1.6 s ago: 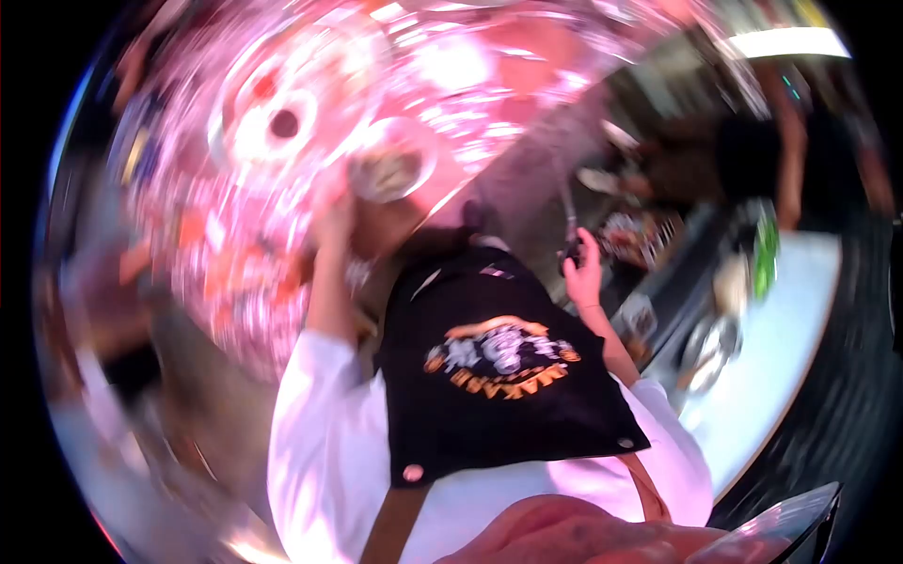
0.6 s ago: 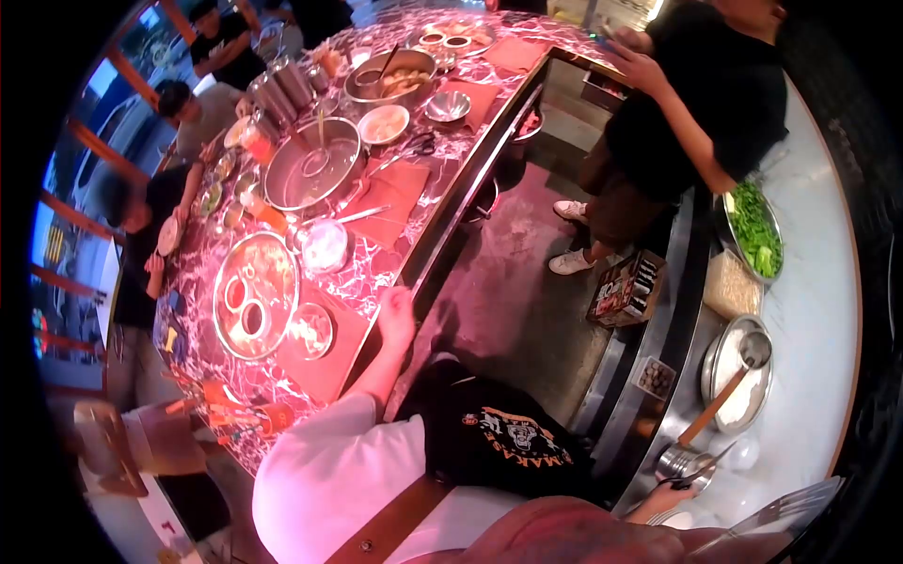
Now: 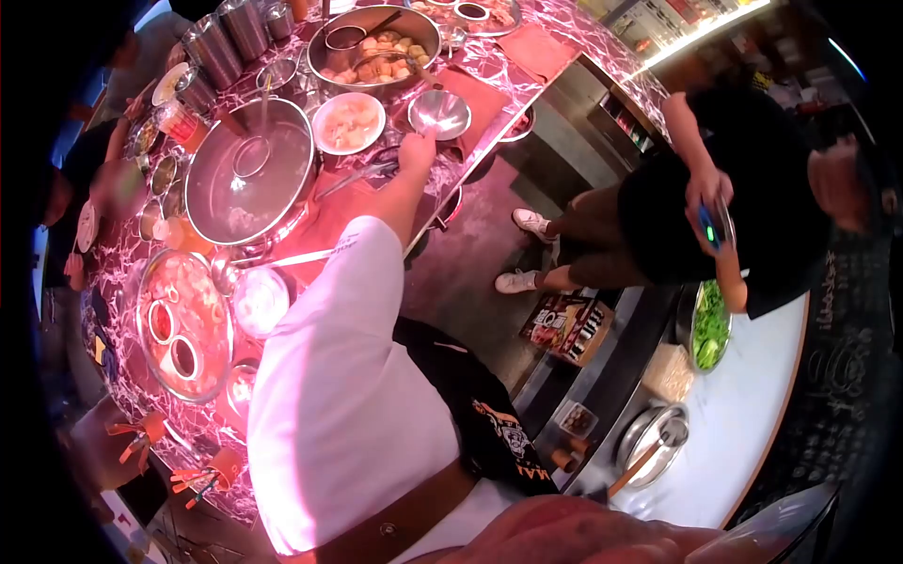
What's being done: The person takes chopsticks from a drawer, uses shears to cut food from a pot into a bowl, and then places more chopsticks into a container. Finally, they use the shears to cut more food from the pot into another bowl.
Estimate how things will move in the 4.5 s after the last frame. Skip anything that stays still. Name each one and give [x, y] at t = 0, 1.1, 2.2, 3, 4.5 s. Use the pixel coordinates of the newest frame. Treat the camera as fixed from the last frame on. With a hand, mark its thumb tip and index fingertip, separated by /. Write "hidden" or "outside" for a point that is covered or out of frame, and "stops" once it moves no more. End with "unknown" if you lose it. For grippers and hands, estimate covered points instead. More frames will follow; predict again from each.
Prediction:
black-handled kitchen shears: hidden [478, 36] [403, 55] [386, 55] [372, 64]
small empty steel bowl: [439, 113] [350, 197] stops
wooden-handled ladle: [415, 66] [422, 60] [404, 16] stops
thin metal skewer: hidden hidden [394, 108] [384, 90] [364, 86]
left hand: [432, 130]/[423, 142] [429, 72]/[414, 72] [404, 121]/[395, 122] [391, 101]/[386, 105] [374, 98]/[367, 101]
right hand: [604, 525]/[621, 525] [484, 54]/[481, 39] [422, 51]/[411, 50] [408, 50]/[392, 52] [391, 61]/[382, 63]

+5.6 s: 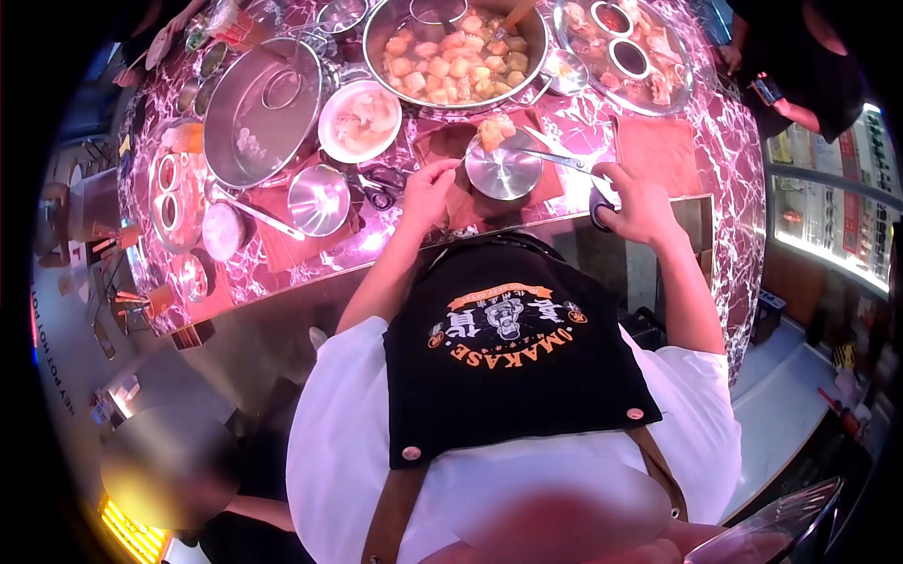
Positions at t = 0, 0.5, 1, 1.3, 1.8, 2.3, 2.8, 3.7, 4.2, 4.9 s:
black-handled kitchen shears: [578, 172] [553, 181] [566, 186] [557, 192] [567, 184] [570, 186] [556, 187] [470, 65] [514, 59] [519, 61]
thin metal skewer: [470, 149] [485, 171] [454, 186] [463, 161] [480, 161] [474, 155] [480, 159] [385, 110] [416, 97] [433, 97]
fried tofu piece: [494, 133] [503, 153] [515, 160] [504, 164] [513, 159] [513, 162] [507, 167] [498, 159] stops
fried tofu piece: hidden hidden hidden hidden hidden hidden hidden hidden [425, 67] [450, 75]
left hand: [452, 173]/[457, 165] [467, 187]/[472, 179] [438, 205]/[440, 199] [463, 179]/[460, 177] [474, 175]/[471, 165] [476, 175]/[474, 164] [479, 175]/[476, 160] [378, 133]/[374, 128] [412, 117]/[410, 111] [420, 119]/[419, 113]
right hand: [604, 210]/[601, 173] [567, 217]/[568, 174] [580, 215]/[576, 187] [573, 224]/[569, 196] [584, 217]/[577, 192] [584, 216]/[577, 190] [579, 209]/[567, 183] [500, 74]/[481, 62] [550, 73]/[528, 47] [555, 78]/[531, 58]

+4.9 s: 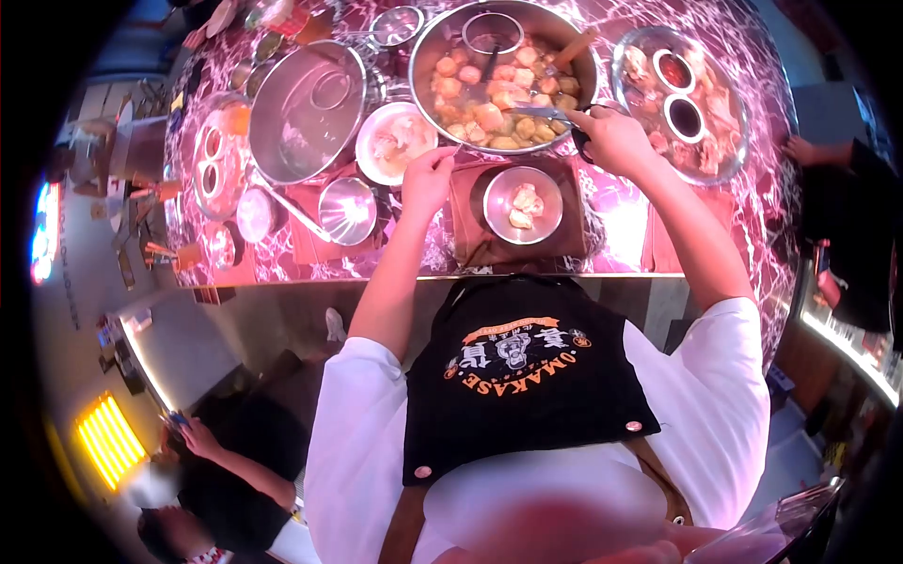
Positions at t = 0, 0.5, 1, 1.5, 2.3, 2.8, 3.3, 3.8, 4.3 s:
black-handled kitchen shears: [559, 116] [541, 90] [601, 191] [573, 230] [538, 87] [570, 105] [522, 119] [570, 209] [573, 249]
thin metal skewer: [467, 138] [455, 165] [476, 187] [488, 218] [436, 219] [424, 227] [425, 244] [447, 217] [471, 187]
fried tofu piece: [488, 117] [476, 139] [503, 167] [513, 206] hidden hidden hidden hidden hidden
small fried tofu piece: hidden hidden [534, 167] [523, 226] hidden hidden hidden hidden hidden
fried tofu piece: hidden hidden hidden hidden hidden [526, 106] [523, 151] [518, 202] hidden
left hand: [450, 159]/[451, 152] [441, 190]/[443, 181] [455, 210]/[459, 199] [470, 233]/[474, 225] [427, 244]/[428, 234] [409, 255]/[410, 245] [413, 268]/[414, 258] [428, 248]/[430, 240] [485, 217]/[481, 204]
right hand: [593, 141]/[572, 114] [541, 125]/[540, 119] [635, 220]/[617, 189] [599, 267]/[595, 228] [559, 103]/[556, 93] [602, 123]/[589, 101] [544, 123]/[535, 116] [592, 231]/[583, 208] [593, 294]/[595, 260]

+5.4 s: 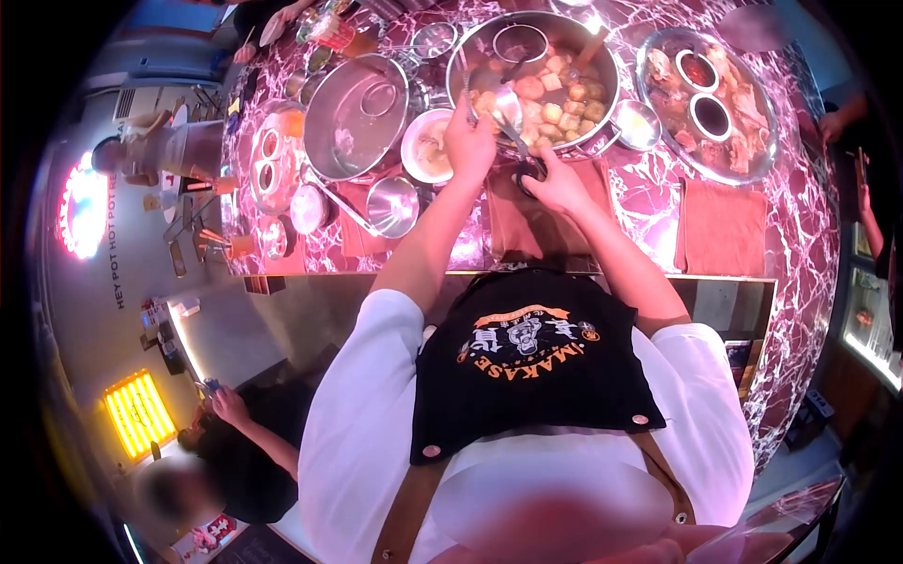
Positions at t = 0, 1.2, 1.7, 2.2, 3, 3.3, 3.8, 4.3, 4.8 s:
black-handled kitchen shears: [519, 147] [323, 225] [274, 173] [283, 155] [273, 155] [263, 164] [266, 245] [262, 252] [272, 251]
small steel bowl: [494, 104] [254, 270] [264, 244] stops
thin metal skewer: [464, 73] hidden hidden hidden [265, 176] [254, 182] [266, 246] stops
white radish chunk: hidden hidden hidden hidden [250, 165] [246, 171] [249, 241] [247, 246] [257, 241]
left hand: [485, 117]/[467, 92] [252, 284]/[251, 282] [250, 279]/[253, 276] [238, 224]/[242, 218] [251, 186]/[253, 181] [239, 198]/[240, 192] [249, 264]/[252, 259] [243, 266]/[245, 260] [250, 265]/[252, 260]
right hand: [521, 182]/[534, 156] [308, 264]/[302, 243] [258, 191]/[257, 177] [258, 167]/[267, 163] [258, 166]/[257, 155] [247, 177]/[244, 165] [249, 267]/[249, 253] [244, 275]/[242, 259] [257, 271]/[255, 257]

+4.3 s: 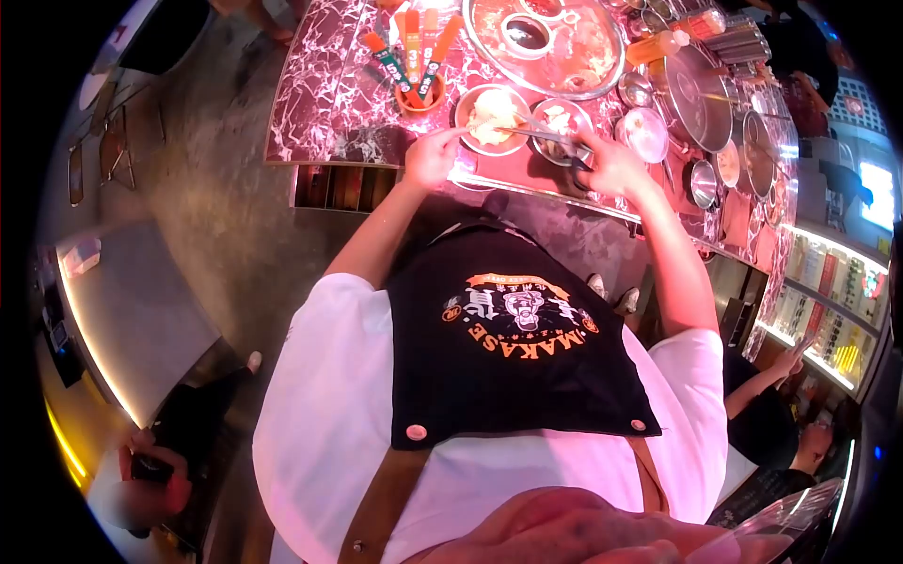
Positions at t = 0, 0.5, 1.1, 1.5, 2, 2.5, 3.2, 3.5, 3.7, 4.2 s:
black-handled kitchen shears: [559, 140] [537, 142] [547, 137] [537, 135] [541, 141] [541, 125] [595, 121] [595, 118] [593, 117] [598, 125]
thin metal skewer: [478, 124] [478, 128] [479, 137] [477, 132] [472, 128] [460, 119] [511, 120] [530, 121] stops
left hand: [458, 140]/[464, 130] [462, 145]/[470, 137] [464, 151]/[473, 145] [465, 146]/[473, 139] [460, 144]/[465, 134] [442, 141]/[447, 132] [476, 144]/[476, 135] [536, 148]/[535, 130] [526, 153]/[521, 132] [388, 198]/[382, 193]
right hand: [584, 169]/[577, 138] [565, 169]/[554, 142] [572, 170]/[569, 139] [554, 166]/[555, 134] [574, 174]/[561, 146] [574, 153]/[561, 128] [599, 154]/[600, 154] [603, 157]/[602, 162] [605, 158]/[599, 159] [580, 270]/[576, 270]

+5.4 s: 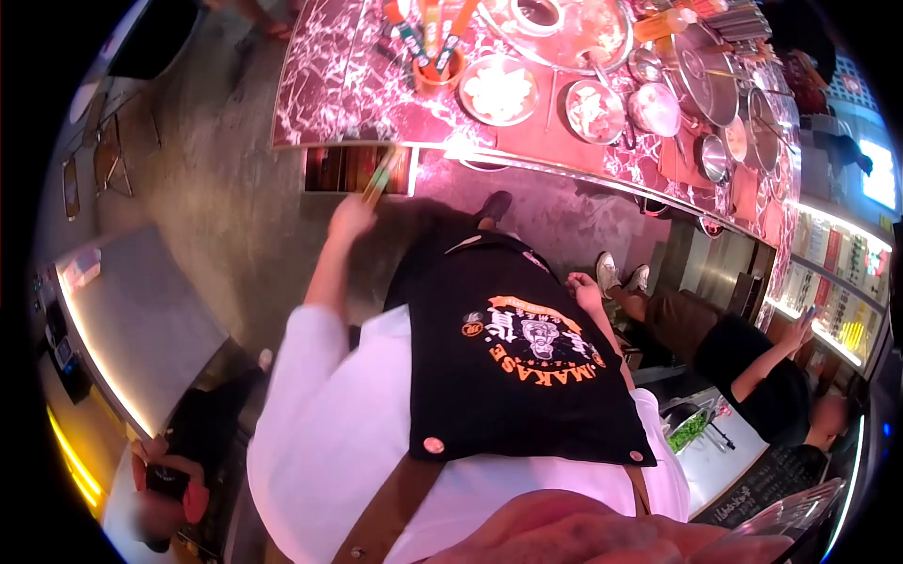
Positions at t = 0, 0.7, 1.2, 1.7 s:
bunch of colored chopsticks: [382, 175] [412, 54] [450, 31] [450, 31]
left hand: [372, 209]/[366, 208] [362, 40]/[365, 42] [395, 3]/outside [580, 90]/[577, 87]
right hand: [569, 277]/[568, 275] [567, 273]/[564, 273] [641, 220]/[638, 218] [675, 27]/[696, 35]

